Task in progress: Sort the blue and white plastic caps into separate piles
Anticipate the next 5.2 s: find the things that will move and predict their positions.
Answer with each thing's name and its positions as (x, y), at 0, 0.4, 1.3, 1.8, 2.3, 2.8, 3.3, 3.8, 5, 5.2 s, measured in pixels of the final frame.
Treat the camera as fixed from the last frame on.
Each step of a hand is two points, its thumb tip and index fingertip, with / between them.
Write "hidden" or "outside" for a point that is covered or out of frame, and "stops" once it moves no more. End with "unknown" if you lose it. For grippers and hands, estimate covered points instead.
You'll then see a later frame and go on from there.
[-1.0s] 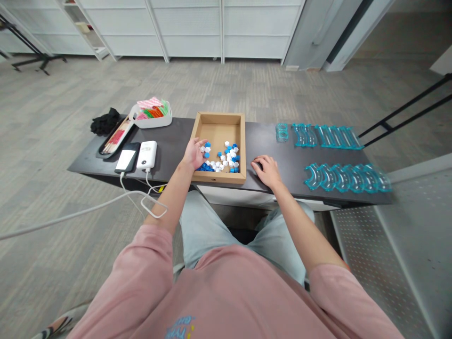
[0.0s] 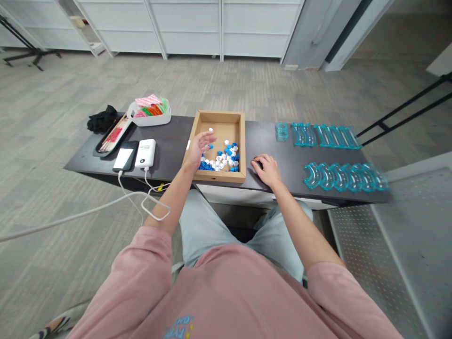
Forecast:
white plastic cap: hidden hidden hidden hidden (228, 149) (254, 139) hidden hidden (246, 139) (246, 139)
blue plastic cap: hidden hidden hidden hidden hidden hidden (233, 145) (231, 145) (245, 160) (248, 164)
left hand: (203, 132)/(214, 134) (211, 148)/(218, 145) (182, 153)/(179, 146) stops
right hand: (253, 162)/(250, 164) (253, 162)/(250, 164) (223, 166)/(219, 160) (215, 163)/(208, 156) (227, 154)/(224, 147) (252, 144)/(252, 141) (237, 142)/(234, 138) (230, 147)/(227, 145) (232, 157)/(230, 155) (235, 151)/(234, 146)

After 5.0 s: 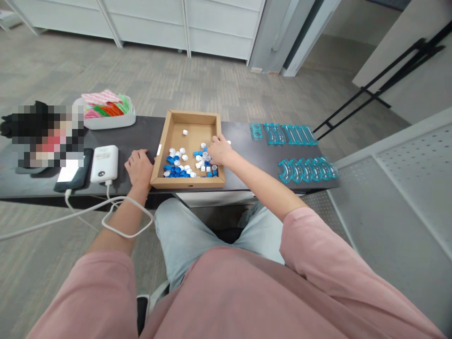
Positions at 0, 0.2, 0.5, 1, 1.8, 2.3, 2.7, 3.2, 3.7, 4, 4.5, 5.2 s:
blue plastic cap: hidden (214, 149) (247, 154) (238, 167) (240, 166) (237, 167) stops
white plastic cap: hidden hidden hidden hidden hidden hidden hidden (209, 156) (232, 144) (225, 141) stops
right hand: (212, 159)/(209, 157) (215, 154)/(213, 148) (242, 158)/(242, 154) (241, 159)/(234, 150) (239, 168)/(238, 164) (238, 170)/(240, 167) (204, 166)/(201, 165) (208, 160)/(206, 155) (232, 149)/(229, 139) (231, 141)/(230, 130) (194, 168)/(190, 170) (212, 150)/(212, 147)

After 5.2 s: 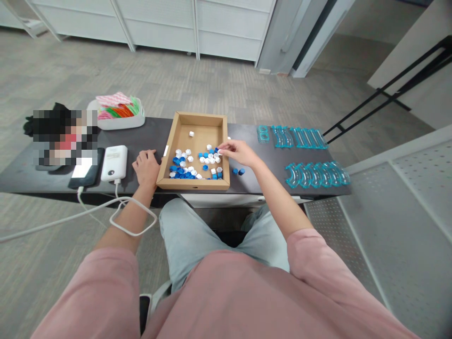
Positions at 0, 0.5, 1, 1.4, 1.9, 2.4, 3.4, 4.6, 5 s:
white plastic cap: (229, 138) (229, 138) (230, 140) (235, 139) (242, 138) (242, 138) (242, 138) (242, 138) hidden
white plastic cap: (231, 143) (231, 143) (234, 141) (240, 143) stops
white plastic cap: (221, 152) (238, 140) (243, 139) stops
white plastic cap: hidden hidden hidden hidden hidden (214, 150) (253, 146) (245, 144) (241, 144)
right hand: (218, 152)/(218, 150) (239, 139)/(238, 140) (229, 144)/(226, 140) (239, 137)/(238, 133) (206, 165)/(201, 164) (212, 155)/(212, 150) (250, 149)/(253, 146) (242, 148)/(246, 138) (241, 145)/(246, 135)

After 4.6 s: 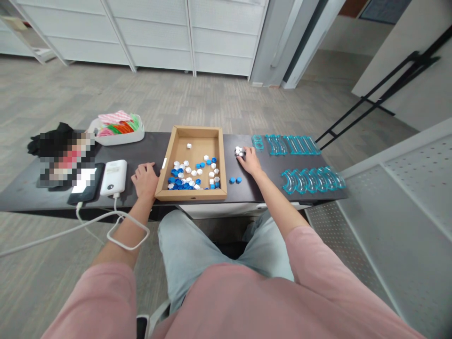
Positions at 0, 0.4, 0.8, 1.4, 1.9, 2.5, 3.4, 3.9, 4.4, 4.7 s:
white plastic cap: hidden hidden hidden (223, 160) (245, 152) stops
white plastic cap: hidden hidden hidden hidden hidden hidden (227, 159) (247, 159) (244, 153) (240, 156)
right hand: (238, 157)/(241, 147) (237, 154)/(241, 145) (212, 174)/(207, 173) (221, 166)/(221, 159) (243, 158)/(243, 145) (236, 162)/(234, 158) (224, 163)/(229, 159) (244, 162)/(243, 158) (240, 154)/(244, 155) (238, 158)/(243, 154)

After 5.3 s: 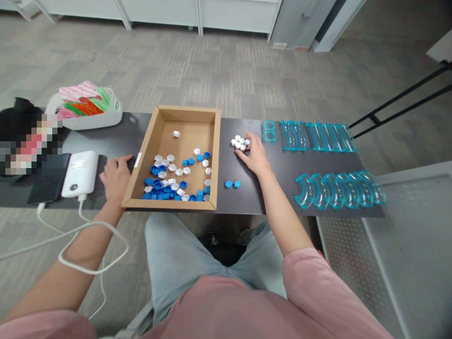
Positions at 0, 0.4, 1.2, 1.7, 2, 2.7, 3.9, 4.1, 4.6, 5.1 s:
blue plastic cap: hidden hidden (191, 153) (227, 182) stops
blue plastic cap: hidden hidden (183, 163) (183, 163) (183, 163) (235, 154) hidden hidden (237, 174) (237, 174)
right hand: (236, 151)/(242, 133) (238, 149)/(242, 136) (197, 153)/(198, 147) (236, 167)/(239, 164) (208, 162)/(208, 158) (232, 153)/(235, 151) (214, 160)/(213, 156) (204, 152)/(205, 148) (198, 155)/(198, 147) (198, 156)/(192, 154)

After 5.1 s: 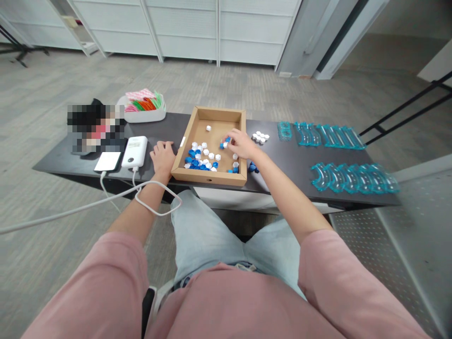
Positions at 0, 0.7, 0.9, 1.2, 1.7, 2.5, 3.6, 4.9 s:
blue plastic cap: (228, 140) (231, 139) (229, 136) (257, 135) (268, 160) (263, 163) (263, 163) hidden
blue plastic cap: (222, 146) (222, 146) (222, 146) (222, 146) (222, 146) (222, 146) (276, 170) hidden
right hand: (227, 145)/(222, 144) (228, 144)/(222, 144) (226, 140)/(222, 133) (251, 139)/(252, 134) (267, 163)/(265, 158) (264, 155)/(260, 150) (271, 174)/(271, 167) (227, 152)/(224, 151)

